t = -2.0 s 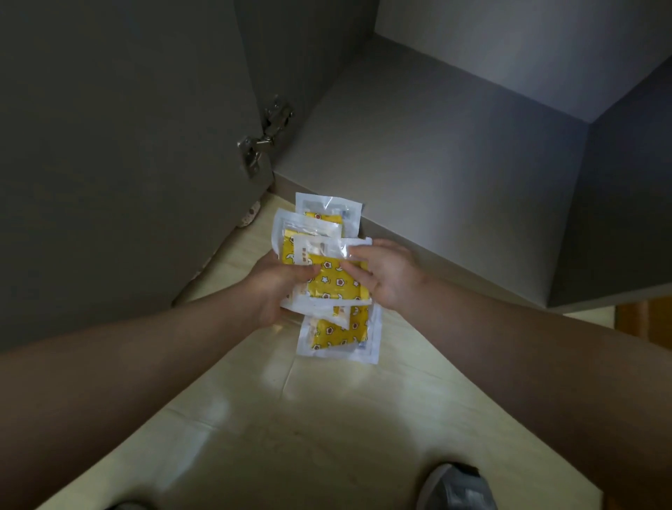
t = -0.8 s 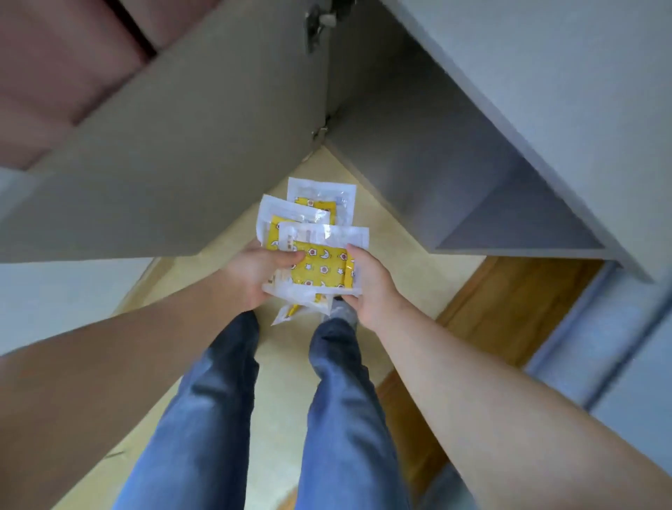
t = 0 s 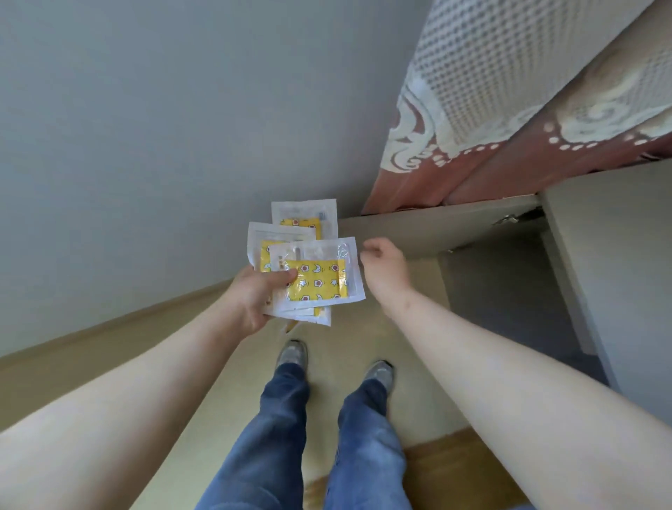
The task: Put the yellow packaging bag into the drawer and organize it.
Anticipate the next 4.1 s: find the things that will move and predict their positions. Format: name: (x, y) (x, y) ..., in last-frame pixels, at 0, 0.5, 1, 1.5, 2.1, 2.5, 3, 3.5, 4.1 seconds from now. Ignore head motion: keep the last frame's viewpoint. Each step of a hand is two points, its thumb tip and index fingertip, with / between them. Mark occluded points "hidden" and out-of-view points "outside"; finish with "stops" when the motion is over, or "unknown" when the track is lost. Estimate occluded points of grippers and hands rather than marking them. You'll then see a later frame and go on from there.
stack of yellow packaging bags: (307, 268) (250, 265) (338, 299) (491, 341) (575, 256) hidden hidden hidden hidden
gray nightstand door: (436, 231) (417, 230) (452, 295) (567, 341) outside hidden hidden hidden hidden
left hand: (297, 278)/(296, 267) (243, 273)/(240, 260) (331, 308)/(329, 293) (488, 349)/(477, 328) (580, 270)/(580, 256) unknown
right hand: (365, 252)/(358, 243) (335, 227)/(345, 218) (401, 348)/(407, 337) (554, 363)/(527, 367) (653, 253)/(578, 250) unknown

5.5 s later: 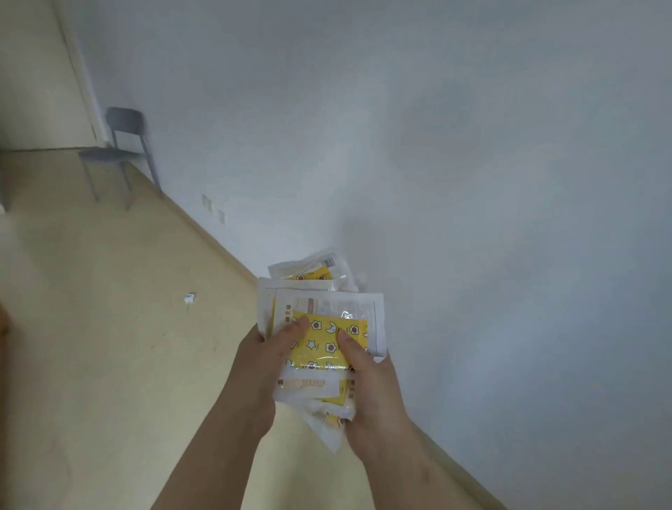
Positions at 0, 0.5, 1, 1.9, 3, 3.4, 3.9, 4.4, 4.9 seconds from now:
stack of yellow packaging bags: (322, 342) (207, 215) (165, 164) (35, 125) outside outside outside outside outside
left hand: (306, 323)/(314, 313) (195, 203)/(201, 205) (154, 154)/(157, 157) (25, 119)/(26, 119) outside outside outside outside outside
right hand: (330, 337)/(325, 323) (212, 208)/(209, 206) (170, 159)/(168, 159) (40, 120)/(37, 123) outside outside outside outside outside

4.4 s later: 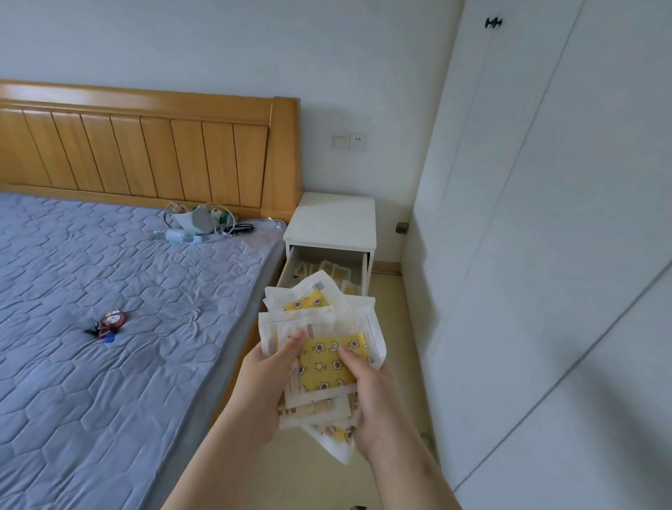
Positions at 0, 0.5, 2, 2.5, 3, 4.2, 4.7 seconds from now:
stack of yellow packaging bags: (321, 362) (343, 230) (333, 230) (323, 245) (312, 266) stops
left hand: (307, 328)/(312, 332) (334, 211)/(334, 217) (329, 225)/(329, 227) (322, 240)/(320, 241) (311, 262)/(310, 261) stops
right hand: (332, 349)/(332, 337) (347, 221)/(348, 220) (338, 228)/(339, 225) (327, 244)/(326, 242) (325, 258)/(318, 263) (325, 265)/(323, 267) (346, 275)/(354, 274)

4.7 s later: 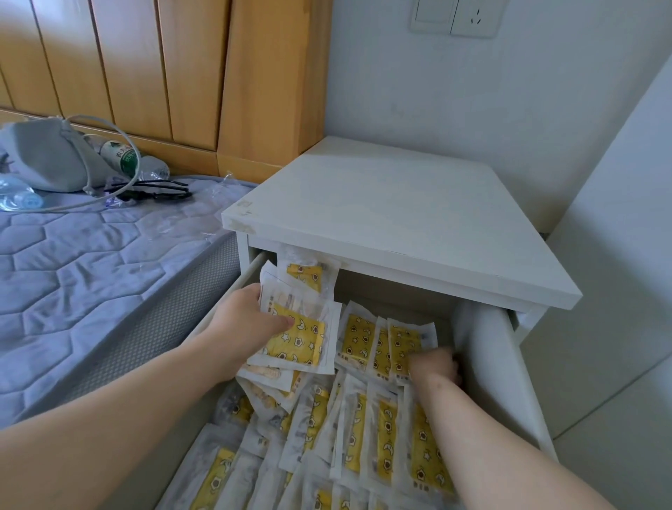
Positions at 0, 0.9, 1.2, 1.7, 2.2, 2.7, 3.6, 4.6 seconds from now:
stack of yellow packaging bags: (294, 331) (298, 339) (327, 331) (348, 327) (347, 342) (365, 337) (349, 334) (352, 339)
few overlapping yellow packaging bags: (386, 346) (379, 341) (441, 346) stops
left hand: (294, 319)/(294, 305) (299, 327)/(296, 312) (325, 318)/(318, 306) (351, 323)/(346, 316) (328, 304)/(340, 314) (347, 351)/(354, 330) (330, 323)/(335, 321) (324, 311)/(324, 314)
right hand: (411, 357)/(433, 356) (391, 361)/(405, 348) (364, 297)/(344, 335) (362, 329)/(378, 298) (357, 336)/(358, 322) (383, 316)/(381, 314) (383, 313)/(382, 318) (362, 330)/(360, 324)

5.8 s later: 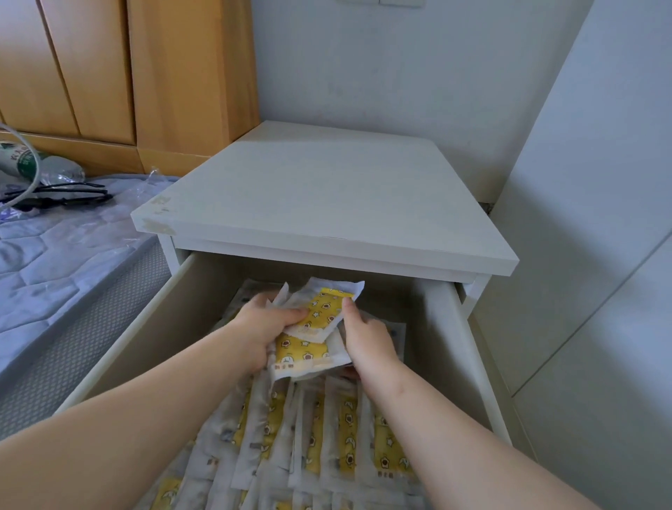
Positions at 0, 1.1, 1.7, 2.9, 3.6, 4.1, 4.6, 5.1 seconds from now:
stack of yellow packaging bags: (313, 328) (369, 334) (365, 345) (359, 329) (367, 328) (365, 329) (363, 327) (360, 329)
single yellow packaging bag: (257, 291) (257, 291) (257, 291) (257, 291) (257, 291) (257, 291) (257, 291) (273, 288)
left hand: (311, 311)/(281, 295) (366, 321)/(350, 286) (365, 382)/(368, 311) (359, 335)/(352, 295) (381, 354)/(370, 303) (363, 346)/(369, 319) (344, 313)/(348, 293) (290, 295)/(298, 286)
right hand: (344, 296)/(330, 321) (390, 331)/(395, 323) (402, 340)/(408, 303) (368, 337)/(372, 314) (391, 331)/(384, 322) (393, 363)/(381, 310) (380, 352)/(367, 321) (339, 357)/(370, 313)

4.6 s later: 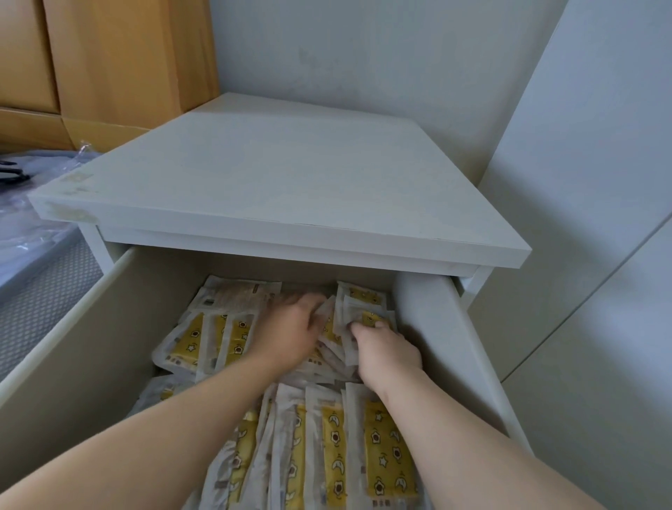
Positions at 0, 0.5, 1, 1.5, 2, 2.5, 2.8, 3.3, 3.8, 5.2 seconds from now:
stack of yellow packaging bags: (344, 328) (341, 330) (330, 333) (324, 331) (326, 334) (321, 338) (337, 325) (333, 334) (330, 343) (346, 331)
single yellow packaging bag: (239, 294) (238, 288) (237, 291) (237, 290) (235, 282) (278, 291) (301, 328) (287, 314) (293, 324) (318, 332)
left hand: (323, 313)/(327, 290) (260, 294)/(269, 283) (287, 309)/(267, 286) (283, 305)/(258, 281) (253, 279)/(256, 272) (243, 261)/(247, 255) (272, 288)/(275, 291) (261, 273)/(264, 271) (280, 277)/(282, 271) (327, 321)/(326, 297)
right hand: (365, 355)/(349, 320) (319, 364)/(352, 312) (336, 334)/(334, 317) (326, 328)/(337, 294) (336, 333)/(339, 315) (330, 331)/(340, 315) (323, 354)/(346, 311) (357, 335)/(344, 295) (340, 348)/(321, 321) (337, 328)/(343, 310)

